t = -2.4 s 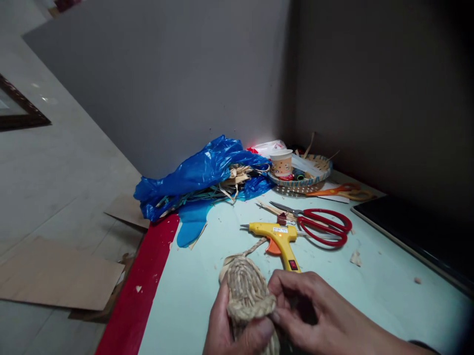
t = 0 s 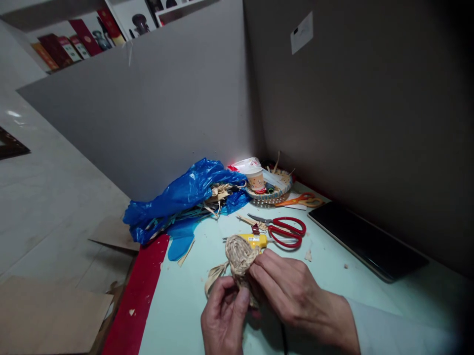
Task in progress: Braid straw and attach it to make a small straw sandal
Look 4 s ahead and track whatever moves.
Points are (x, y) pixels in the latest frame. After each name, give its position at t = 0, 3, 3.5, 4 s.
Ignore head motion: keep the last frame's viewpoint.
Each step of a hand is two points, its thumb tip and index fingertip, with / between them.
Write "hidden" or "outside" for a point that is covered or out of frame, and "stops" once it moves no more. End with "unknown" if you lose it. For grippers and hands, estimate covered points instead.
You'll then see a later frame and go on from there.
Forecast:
small woven straw sandal: (243, 264) (198, 279) (200, 282) (201, 286)
red-handled scissors: (280, 229) hidden hidden (234, 314)
left hand: (249, 286)/(245, 286) (205, 288)/(196, 274) (208, 295)/(199, 291) (214, 294)/(202, 284)

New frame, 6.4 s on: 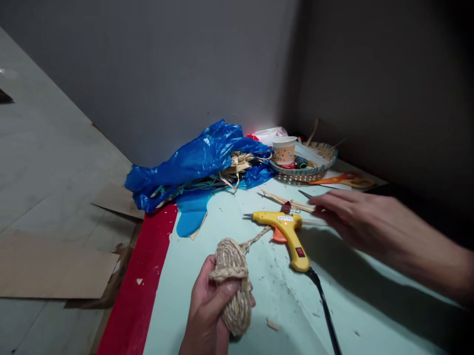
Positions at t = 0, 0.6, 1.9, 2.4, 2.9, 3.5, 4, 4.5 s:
small woven straw sandal: (233, 285) (248, 290) (252, 296) (246, 299) (247, 304) (255, 294) (260, 287) (260, 283)
red-handled scissors: (326, 207) (354, 222) stops
left hand: (241, 270)/(233, 261) (262, 281)/(246, 265) (277, 303)/(252, 281) (265, 287)/(248, 265) unknown
right hand: (315, 226)/(300, 225) (273, 301)/(262, 293) (277, 305)/(266, 310) (284, 306)/(267, 295) (267, 302)/(266, 303) (268, 292)/(266, 282) (269, 292)/(270, 278) (274, 294)/(269, 281)

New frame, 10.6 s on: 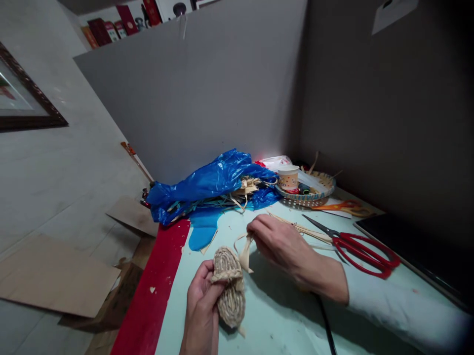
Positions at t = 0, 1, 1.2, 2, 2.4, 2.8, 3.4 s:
small woven straw sandal: (229, 286) (264, 283) stops
short straw braid with loose ends: (245, 250) (283, 269) (289, 274) (266, 289) (275, 293) (275, 293) (281, 295)
left hand: (232, 270)/(226, 264) (258, 284)/(263, 272) unknown
right hand: (258, 239)/(251, 241) (285, 270)/(288, 278) (293, 279)/(288, 275) (280, 301)/(287, 314) (283, 289)/(292, 305) (278, 294)/(284, 303) (284, 296)/(290, 305)

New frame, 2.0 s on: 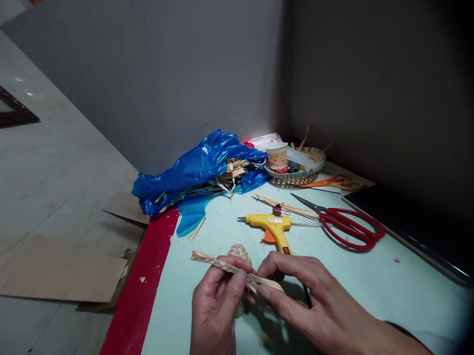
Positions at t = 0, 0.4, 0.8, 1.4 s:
short straw braid with loose ends: (241, 274) (250, 277) (251, 276) (256, 279)
left hand: (249, 266)/(248, 269) (255, 271)/(253, 258) (262, 275)/(253, 268) (261, 278)/(252, 271)
right hand: (254, 285)/(261, 297) (258, 273)/(267, 287) (253, 278)/(261, 285) (255, 282)/(265, 288)

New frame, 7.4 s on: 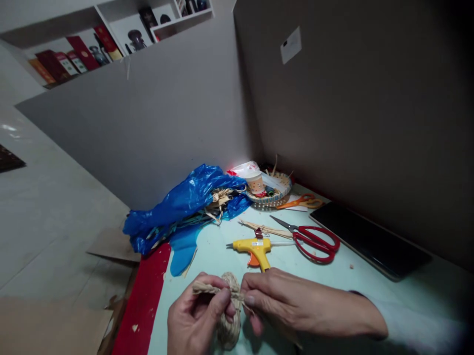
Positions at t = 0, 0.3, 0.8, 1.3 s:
red-handled scissors: (308, 240) (308, 240) (308, 240) (297, 232)
short straw braid with loose ends: (233, 295) (228, 304) (240, 281) (217, 261)
right hand: (241, 295)/(247, 323) (244, 294)/(261, 313) (254, 249)/(262, 259) (305, 235)/(301, 240)

